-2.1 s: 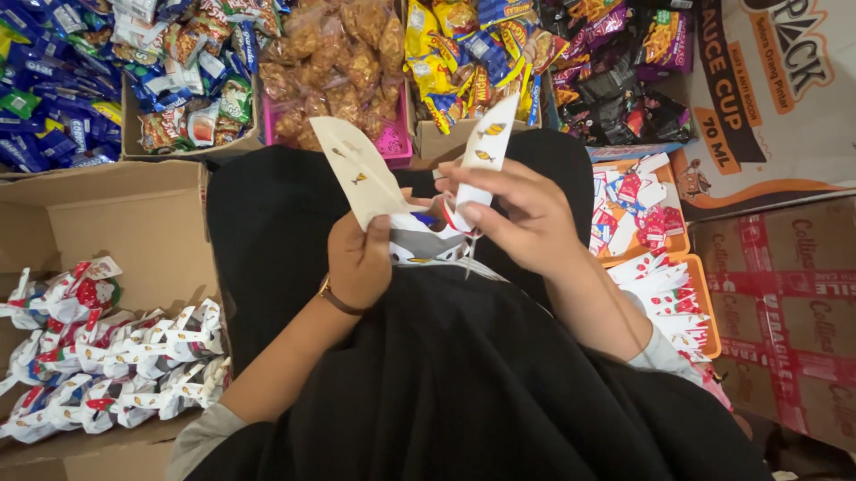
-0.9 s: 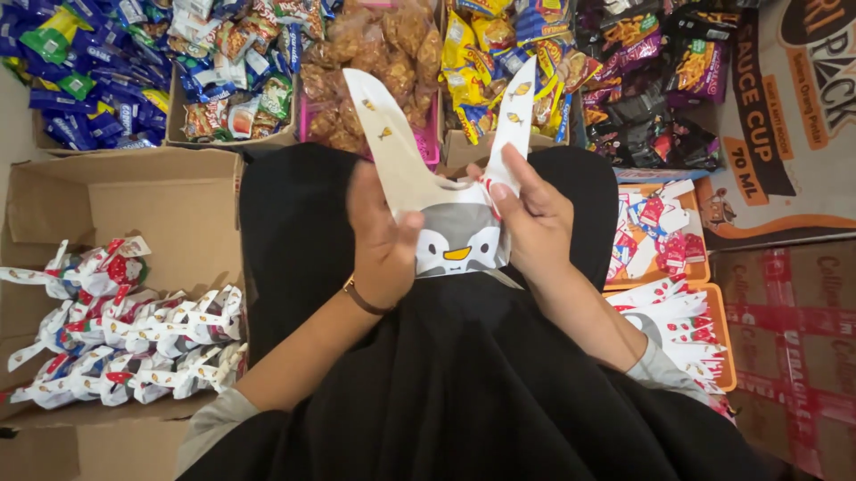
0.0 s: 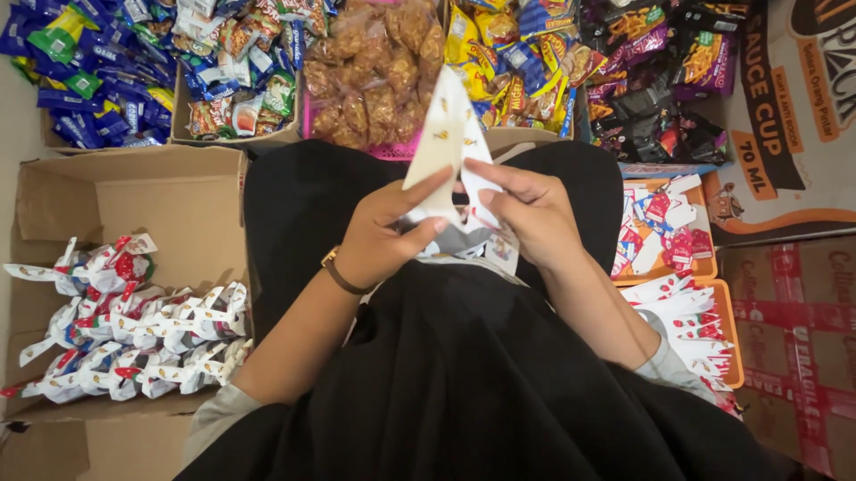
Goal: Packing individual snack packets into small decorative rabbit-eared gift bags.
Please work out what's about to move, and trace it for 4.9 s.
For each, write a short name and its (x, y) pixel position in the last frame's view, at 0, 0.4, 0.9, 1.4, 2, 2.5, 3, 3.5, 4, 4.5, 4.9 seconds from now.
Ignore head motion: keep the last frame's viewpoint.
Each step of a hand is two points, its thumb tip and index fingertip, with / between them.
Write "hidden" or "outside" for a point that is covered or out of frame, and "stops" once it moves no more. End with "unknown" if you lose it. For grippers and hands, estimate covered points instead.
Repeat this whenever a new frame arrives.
penguin rabbit-eared gift bag with tag: (455, 230) (462, 233) (456, 249) (456, 247) (455, 247) (436, 244) (440, 227) (463, 243) (461, 247) (436, 226) (429, 222)
left hand: (444, 227)/(443, 181) (438, 232)/(458, 228) (420, 214)/(438, 214) (421, 220)/(446, 202) (440, 222)/(461, 190) (421, 181)/(418, 156) (458, 214)/(441, 183) (475, 241)/(467, 226) (453, 219)/(458, 232) (429, 184)/(440, 178) (420, 176)/(432, 180)
right hand: (483, 199)/(482, 166) (455, 237)/(464, 223) (485, 213)/(491, 158) (483, 216)/(465, 218) (473, 229)/(468, 219) (461, 256)/(448, 250) (454, 229)/(451, 222) (473, 213)/(477, 184) (474, 209)/(473, 131) (497, 191)/(493, 155) (451, 252)/(461, 154)

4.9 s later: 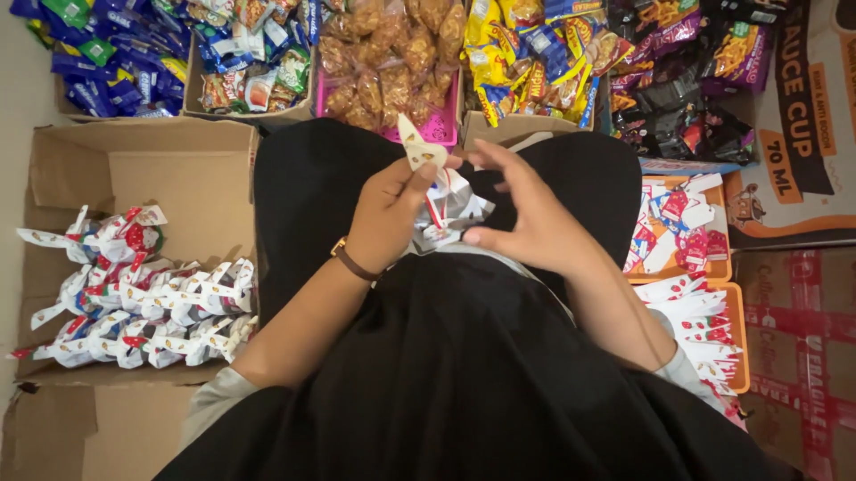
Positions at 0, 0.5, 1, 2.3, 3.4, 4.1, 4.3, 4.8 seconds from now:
penguin rabbit-eared gift bag with tag: (447, 211) (424, 217) (236, 194) (127, 243) (150, 248) stops
penguin rabbit-eared gift bag: hidden hidden hidden hidden (647, 336) (624, 345) (632, 344) (720, 262)
left hand: (438, 163)/(449, 169) (402, 185)/(412, 179) (209, 190)/(215, 186) (152, 255)/(104, 241) (312, 164)/(310, 152) stops
right hand: (464, 243)/(479, 143) (439, 255)/(433, 162) (469, 210)/(457, 150) (491, 166)/(489, 118) (685, 272)/(676, 274) (636, 339)/(633, 341) (660, 333)/(656, 341) (731, 261)/(728, 260)

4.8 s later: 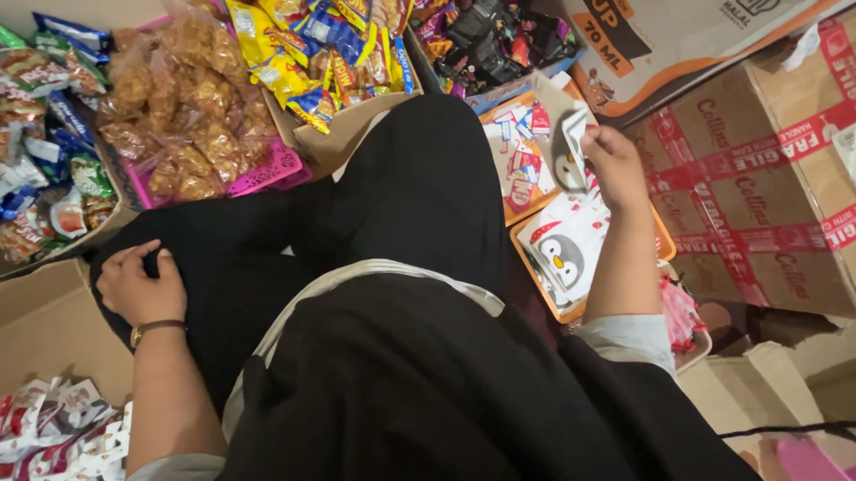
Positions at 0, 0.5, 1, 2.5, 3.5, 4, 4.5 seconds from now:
penguin rabbit-eared gift bag: (572, 150) (333, 152) (281, 220) (252, 293) (299, 231) (295, 234) (295, 276)
left hand: (164, 256)/(158, 247) (257, 206)/(288, 197) (276, 228)/(279, 229) (248, 245)/(258, 224) (258, 229)/(261, 211) (242, 239)/(242, 222) (282, 268)/(288, 209)
right hand: (586, 142)/(584, 142) (391, 167)/(367, 174) (305, 239)/(288, 234) (270, 329)/(249, 319) (318, 263)/(304, 238) (334, 270)/(314, 213) (337, 291)/(304, 282)

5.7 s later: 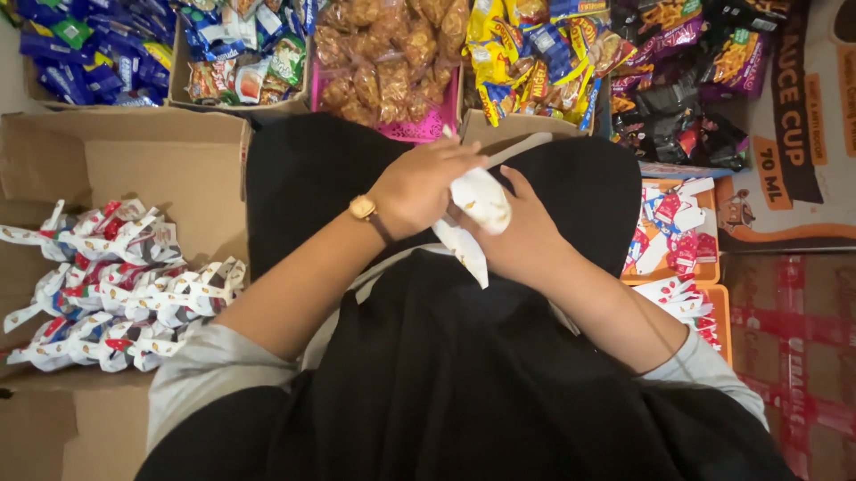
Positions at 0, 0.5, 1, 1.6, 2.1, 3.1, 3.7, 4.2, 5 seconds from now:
penguin rabbit-eared gift bag: (468, 214) (420, 186) (334, 144) (328, 129) (329, 163) (337, 210) (340, 220) (356, 206) (362, 221)
clear packet of brown crackers: hidden hidden (395, 56) (390, 56) (396, 79) (366, 177) (344, 191) (363, 186) (366, 229)
left hand: (446, 175)/(482, 159) (397, 169)/(423, 147) (310, 116)/(324, 88) (312, 111)/(320, 86) (305, 126)/(326, 94) (311, 161)/(334, 152) (318, 178)/(328, 156) (322, 169)/(340, 153) (336, 194)/(359, 163)
right hand: (465, 236)/(453, 202) (445, 222)/(424, 197) (386, 105)/(375, 93) (374, 82)/(381, 74) (404, 52)/(387, 72) (371, 201)/(354, 150) (369, 203)/(363, 169) (379, 195)/(373, 165) (381, 227)/(372, 209)

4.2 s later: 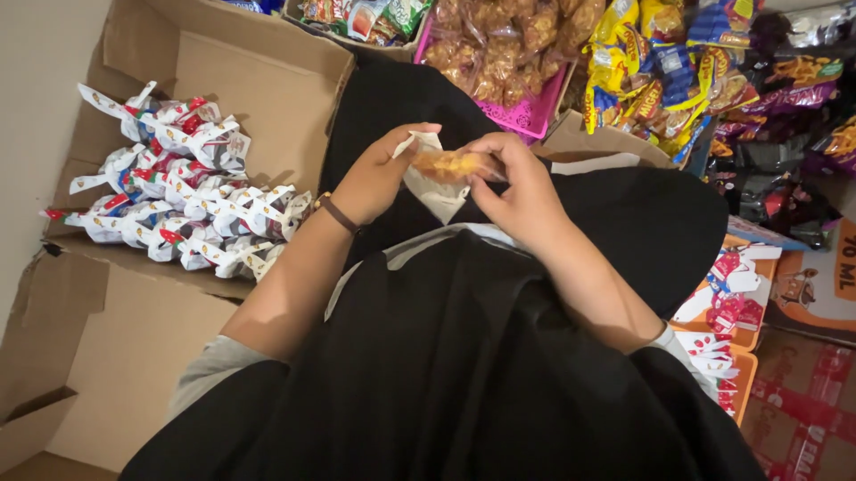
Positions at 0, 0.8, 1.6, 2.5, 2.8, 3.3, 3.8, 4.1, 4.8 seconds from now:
penguin rabbit-eared gift bag: (433, 182) (437, 200) (428, 221) (426, 134) (413, 134) (409, 137) (407, 142) (404, 162) (393, 165)
clear packet of brown crackers: (452, 166) (438, 209) hidden hidden hidden hidden hidden hidden hidden
orange and green snack packet: outside outside outside outside outside outside (299, 5) (347, 145) (385, 142)
left hand: (413, 135)/(435, 123) (422, 165)/(456, 140) (432, 189)/(447, 174) (368, 68)/(380, 54) (351, 50)/(338, 28) (344, 9)/outside (289, 30)/outside (338, 158)/(338, 106) (392, 159)/(373, 116)
right hand: (465, 179)/(471, 148) (452, 210)/(449, 190) (444, 221)/(435, 213) (440, 172)/(416, 149) (426, 158)/(399, 134) (424, 152)/(403, 132) (420, 162)/(398, 137) (420, 181)/(396, 158) (422, 186)/(402, 178)

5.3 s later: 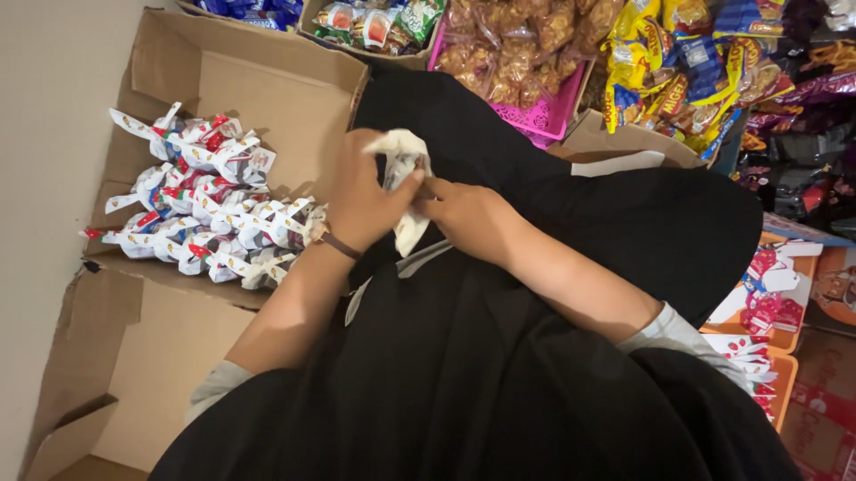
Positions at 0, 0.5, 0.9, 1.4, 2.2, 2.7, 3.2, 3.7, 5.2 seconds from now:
penguin rabbit-eared gift bag: (407, 187) (406, 191) (414, 204) (414, 207) (408, 201) (402, 171) (399, 117) (406, 120) (407, 207)
small blue snack packet: hidden hidden hidden hidden hidden hidden hidden outside (396, 196)
left hand: (419, 175)/(384, 139) (409, 181)/(399, 169) (411, 157)/(405, 171) (404, 191)/(420, 138) (405, 165)/(412, 155) (377, 125)/(389, 90) (292, 23)/(293, 4) (276, 21)/(274, 12) (376, 190)/(384, 200)
right hand: (434, 212)/(418, 209) (434, 211)/(423, 209) (434, 221)/(422, 212) (447, 225)/(423, 208) (436, 217)/(414, 210) (423, 182)/(402, 172) (423, 137)/(397, 126) (420, 132)/(389, 119) (431, 209)/(413, 209)

